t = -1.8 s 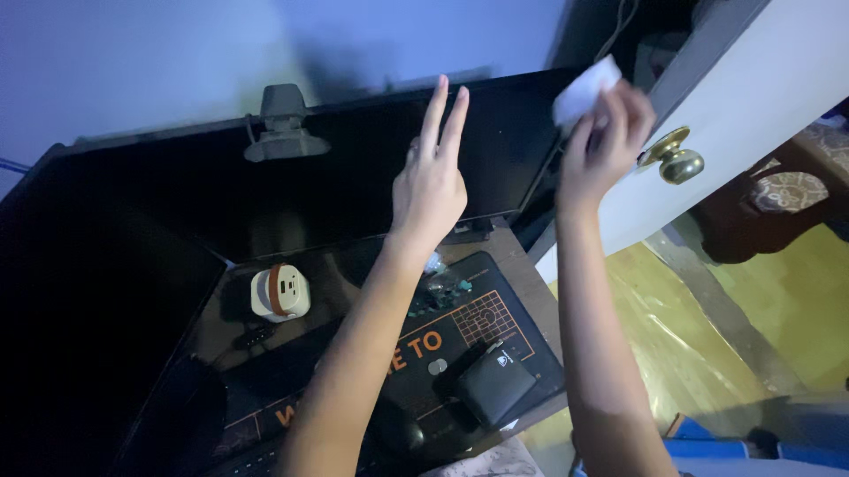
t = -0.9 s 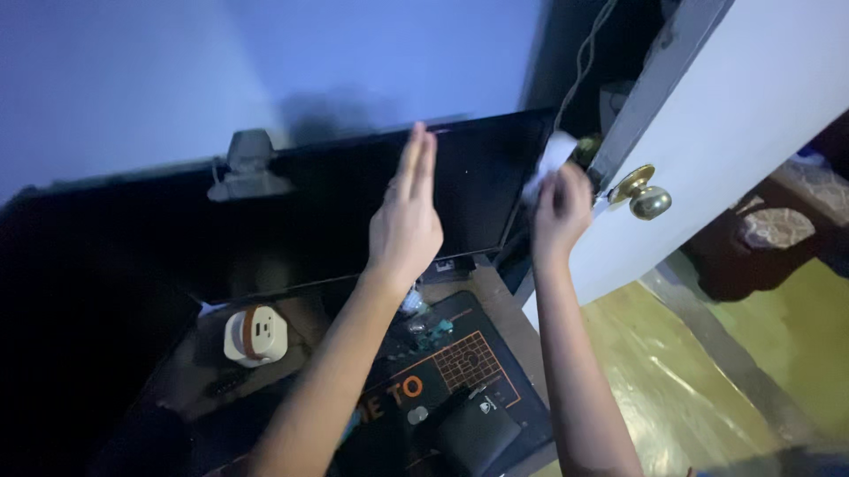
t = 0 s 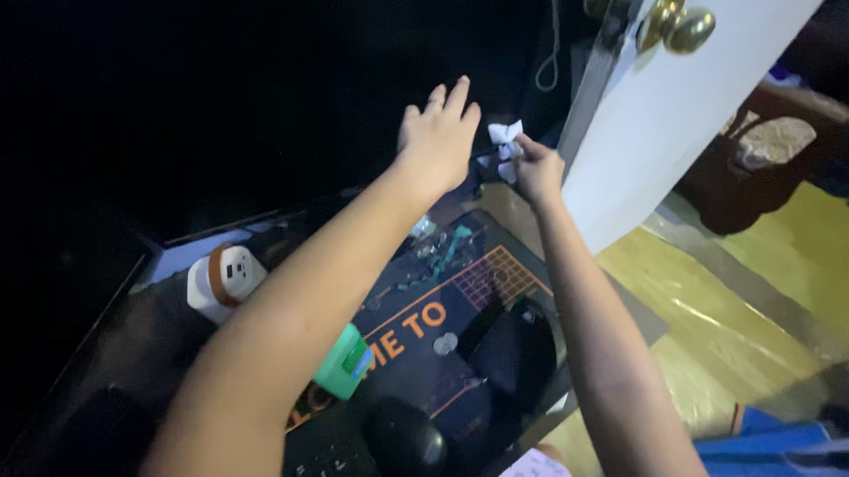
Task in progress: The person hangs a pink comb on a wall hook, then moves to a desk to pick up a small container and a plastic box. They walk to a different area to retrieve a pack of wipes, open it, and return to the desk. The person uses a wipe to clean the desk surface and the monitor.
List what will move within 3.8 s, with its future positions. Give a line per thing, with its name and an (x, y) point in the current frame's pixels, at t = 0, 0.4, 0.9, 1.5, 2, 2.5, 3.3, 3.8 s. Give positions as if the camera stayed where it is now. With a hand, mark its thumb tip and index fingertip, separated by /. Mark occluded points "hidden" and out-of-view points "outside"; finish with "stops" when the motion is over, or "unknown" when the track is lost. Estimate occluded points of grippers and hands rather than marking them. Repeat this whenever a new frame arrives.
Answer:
white cleaning wipe: (505, 143) (538, 56) (513, 151) (487, 147) (406, 171) (480, 150) (386, 191) (318, 197)
left hand: (455, 155)/(471, 103) (466, 164)/(480, 113) (458, 188)/(474, 148) (359, 210)/(387, 196) (334, 204)/(359, 191) (314, 212)/(329, 198) (299, 242)/(314, 229) (291, 256)/(307, 244)
right hand: (525, 156)/(522, 132) (541, 84)/(541, 49) (506, 165)/(511, 156) (484, 165)/(490, 163) (429, 176)/(422, 171) (503, 153)/(497, 134) (390, 176)/(388, 173) (344, 193)/(329, 184)

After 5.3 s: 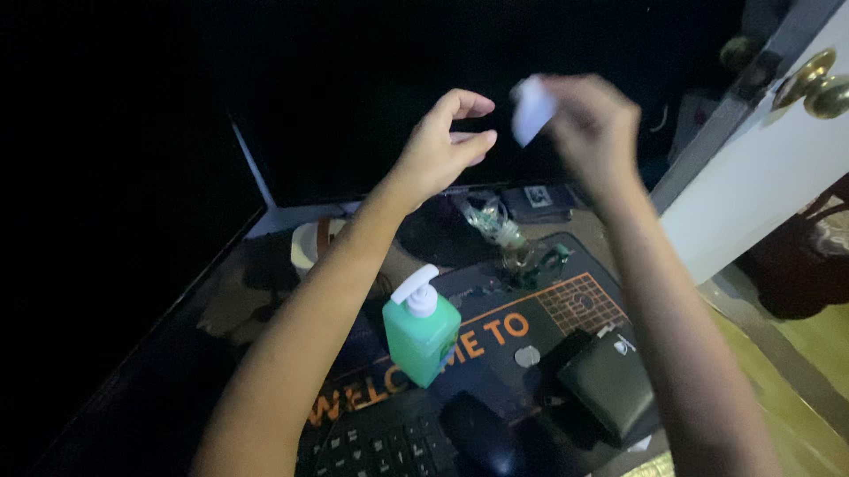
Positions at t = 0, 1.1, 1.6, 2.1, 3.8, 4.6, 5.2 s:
white cleaning wipe: (532, 109) outside outside outside outside outside outside
left hand: (489, 138)/(486, 108) outside unknown
right hand: (548, 105)/(539, 80) outside outside outside outside outside outside

